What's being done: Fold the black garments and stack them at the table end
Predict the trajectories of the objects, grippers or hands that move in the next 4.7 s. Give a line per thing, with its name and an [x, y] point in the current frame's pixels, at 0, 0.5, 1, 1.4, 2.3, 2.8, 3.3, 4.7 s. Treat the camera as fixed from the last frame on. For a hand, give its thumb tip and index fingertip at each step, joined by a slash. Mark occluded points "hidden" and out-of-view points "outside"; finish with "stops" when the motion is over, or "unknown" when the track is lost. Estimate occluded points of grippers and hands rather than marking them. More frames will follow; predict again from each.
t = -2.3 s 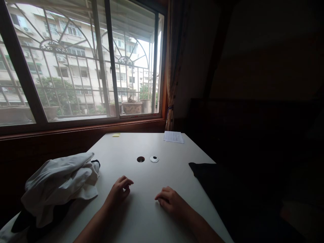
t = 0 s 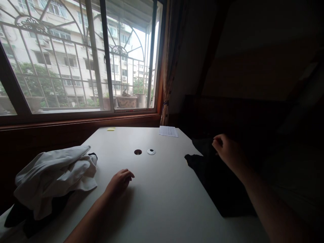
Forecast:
black T-shirt with grey logo: [223, 172] [147, 141] [154, 201] [150, 202] [148, 201] [157, 197] [153, 198] [147, 184]
right hand: [213, 141]/[214, 141] [190, 95]/[190, 95] [174, 152]/[175, 153] [157, 174]/[157, 172] [159, 171]/[157, 171] [189, 157]/[189, 156] [168, 193]/[157, 191] [156, 177]/[152, 168]

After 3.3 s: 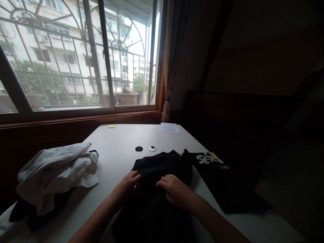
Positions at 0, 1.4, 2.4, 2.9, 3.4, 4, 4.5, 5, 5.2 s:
black T-shirt with grey logo: [154, 194] [148, 181] [145, 182] [144, 182] [150, 181] [139, 185] [103, 178] [72, 172] [72, 174]
left hand: [138, 184]/[143, 185] [137, 185]/[141, 182] [130, 177]/[132, 177] [131, 172]/[136, 166] [141, 177]/[138, 163] unknown
right hand: [170, 190]/[158, 188] [157, 174]/[153, 165] [156, 178]/[156, 177] [149, 176]/[146, 168] [160, 157]/[156, 165] [154, 163]/[147, 163] [155, 166]/[150, 161] [154, 170]/[148, 165] [153, 171]/[148, 167]

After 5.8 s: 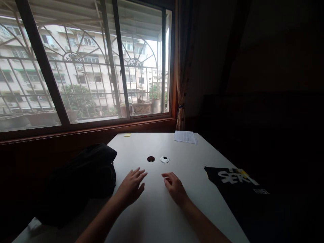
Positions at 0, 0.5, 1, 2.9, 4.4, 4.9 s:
black T-shirt with white and yellow print: [249, 200] [249, 200] [249, 200] [251, 203] [154, 177] [160, 203]
left hand: [142, 184]/[148, 174] [144, 190]/[146, 179] [141, 190]/[145, 180] [140, 190]/[145, 181] unknown
right hand: [166, 180]/[161, 176] [167, 179]/[163, 177] [165, 186]/[160, 185] [252, 201]/[249, 204] [192, 154]/[192, 153] [194, 185]/[191, 182]

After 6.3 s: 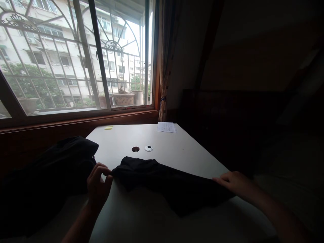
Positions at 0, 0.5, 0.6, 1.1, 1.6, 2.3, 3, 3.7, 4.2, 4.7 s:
black T-shirt with white and yellow print: [167, 186] [160, 194] [159, 194] [156, 192] [156, 186] [165, 183] [162, 183] [143, 192] [106, 179] [75, 169]
left hand: [113, 172]/[112, 175] [137, 184]/[140, 175] [135, 185]/[139, 175] [129, 182]/[134, 180] [122, 170]/[123, 172] [131, 171]/[134, 165] [137, 177]/[139, 181] unknown

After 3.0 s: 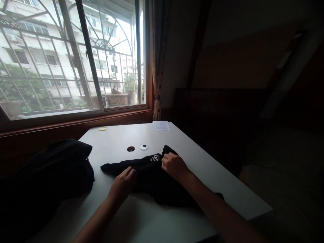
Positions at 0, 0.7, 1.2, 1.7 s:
black T-shirt with white and yellow print: [157, 180] [138, 189] [101, 180] [69, 172]
right hand: [164, 162]/[164, 166] [144, 155]/[145, 159] [150, 175]/[146, 175] [149, 184]/[143, 185]

